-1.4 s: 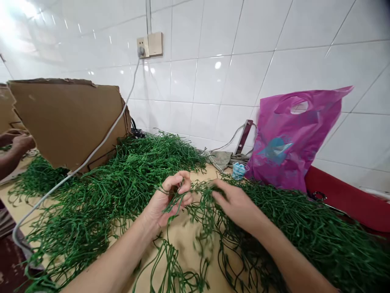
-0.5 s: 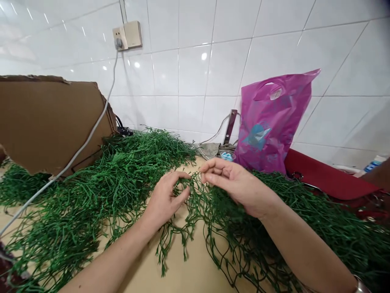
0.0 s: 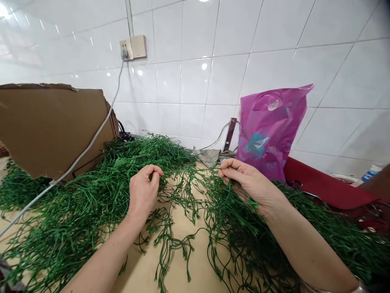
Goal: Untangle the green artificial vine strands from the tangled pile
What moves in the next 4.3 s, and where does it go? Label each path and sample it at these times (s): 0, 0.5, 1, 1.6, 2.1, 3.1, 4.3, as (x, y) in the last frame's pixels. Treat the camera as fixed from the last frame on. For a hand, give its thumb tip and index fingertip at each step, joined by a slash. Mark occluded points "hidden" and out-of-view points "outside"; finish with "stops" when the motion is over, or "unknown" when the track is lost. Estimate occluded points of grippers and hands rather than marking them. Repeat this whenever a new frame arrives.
tangled bunch of green artificial vine strands: (188, 191) (200, 201) (191, 192) (197, 191) (196, 196) (192, 195) (193, 193)
left hand: (157, 174)/(164, 176) (204, 195)/(200, 199) (189, 188)/(189, 183) (196, 198)/(193, 192) (192, 196)/(195, 192) (194, 193)/(193, 198) (197, 196)/(195, 198)
right hand: (218, 170)/(222, 169) (204, 173)/(207, 172) (197, 190)/(199, 192) (214, 170)/(213, 166) (199, 186)/(197, 194) (196, 203)/(198, 210) (198, 200)/(198, 207)

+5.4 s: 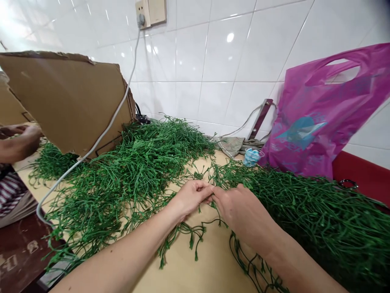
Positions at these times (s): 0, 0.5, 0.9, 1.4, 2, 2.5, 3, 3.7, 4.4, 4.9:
tangled bunch of green artificial vine strands: (211, 182) (217, 181) (214, 180) (221, 184) (220, 178) (218, 180) (224, 181) (228, 186) (228, 182) (229, 187)
left hand: (224, 187)/(217, 196) (226, 187)/(220, 197) (212, 183)/(211, 183) (228, 186)/(217, 188) (228, 183)/(219, 188) (217, 180)/(209, 188) (234, 192)/(224, 200) (231, 199)/(228, 205) (233, 192)/(224, 192) (235, 200)/(225, 202)
right hand: (218, 196)/(214, 200) (221, 194)/(223, 210) (219, 209)/(228, 225) (244, 181)/(248, 193) (226, 194)/(221, 194) (214, 235)/(231, 251) unknown

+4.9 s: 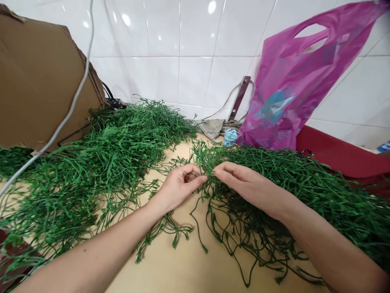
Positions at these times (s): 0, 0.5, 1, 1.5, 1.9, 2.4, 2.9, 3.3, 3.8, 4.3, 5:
tangled bunch of green artificial vine strands: (205, 166) (202, 164) (201, 163) (203, 164) (203, 164) (197, 166) (208, 169) (204, 167) stops
left hand: (211, 178)/(201, 181) (203, 169)/(200, 173) (207, 170)/(201, 169) (211, 174)/(204, 179) (206, 167)/(201, 175) (197, 157)/(189, 175) (216, 180)/(206, 181) (204, 167)/(198, 169) (208, 173)/(199, 173) (208, 173)/(202, 172) (200, 169)/(204, 172)
right hand: (215, 171)/(215, 180) (202, 179)/(203, 192) (207, 178)/(211, 189) (208, 184)/(209, 197) (204, 179)/(208, 193) (239, 180)/(234, 186) (227, 169)/(225, 171) (214, 173)/(224, 181) (210, 176)/(204, 176) (207, 175)/(208, 177) (214, 184)/(219, 201)

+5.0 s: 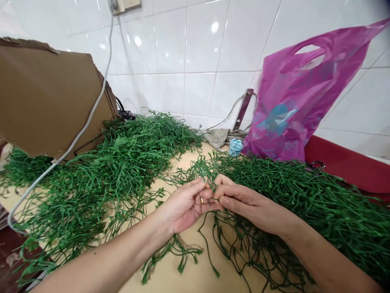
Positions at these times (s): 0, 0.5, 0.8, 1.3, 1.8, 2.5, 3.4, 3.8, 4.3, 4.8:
tangled bunch of green artificial vine strands: (206, 177) (201, 178) (202, 176) (213, 183) (211, 185) (201, 181) (217, 186) (214, 192) (215, 190) (210, 195)
left hand: (205, 180)/(209, 183) (197, 168)/(192, 179) (202, 171)/(197, 178) (216, 187)/(218, 186) (212, 181)/(209, 190) (204, 172)/(201, 178) (212, 185)/(205, 180) (219, 195)/(212, 198) (214, 188)/(208, 187) (219, 195)/(211, 192)
right hand: (218, 196)/(224, 213) (260, 176)/(256, 173) unknown

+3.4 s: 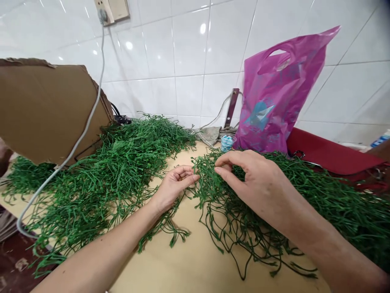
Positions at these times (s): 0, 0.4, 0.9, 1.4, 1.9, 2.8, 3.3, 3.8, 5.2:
tangled bunch of green artificial vine strands: (205, 177) (204, 183) (204, 181) (200, 185) (203, 186) (197, 177) (200, 180) stops
left hand: (201, 177)/(196, 174) (207, 185)/(202, 189) (202, 179)/(198, 180) (206, 184)/(201, 184) (208, 183)/(205, 192) (202, 177)/(194, 174) (212, 189)/(199, 183) (206, 180)/(201, 178) (206, 184)/(201, 185)
right hand: (216, 169)/(214, 170) (214, 186)/(214, 187) (230, 179)/(223, 182) (208, 179)/(206, 180) (211, 184)/(215, 196) unknown

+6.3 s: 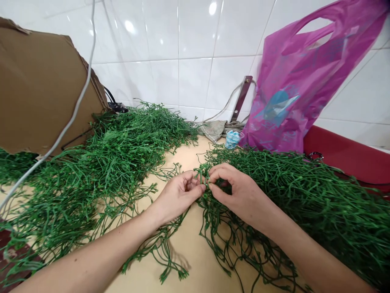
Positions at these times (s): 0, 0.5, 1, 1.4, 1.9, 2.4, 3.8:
tangled bunch of green artificial vine strands: (204, 179) (202, 179) (203, 183) (205, 185) (195, 172) (207, 178) (204, 178)
left hand: (215, 187)/(201, 189) (208, 185)/(196, 192) (208, 190)/(196, 196) (210, 189)/(207, 195) (198, 168)/(192, 173) (211, 185)/(207, 180) (215, 184)/(202, 189)
right hand: (213, 183)/(213, 189) (209, 185)/(209, 191) (208, 195)/(205, 204) (211, 190)/(219, 206) (241, 161)/(241, 173) (264, 159)/(259, 161) (215, 185)/(212, 197)

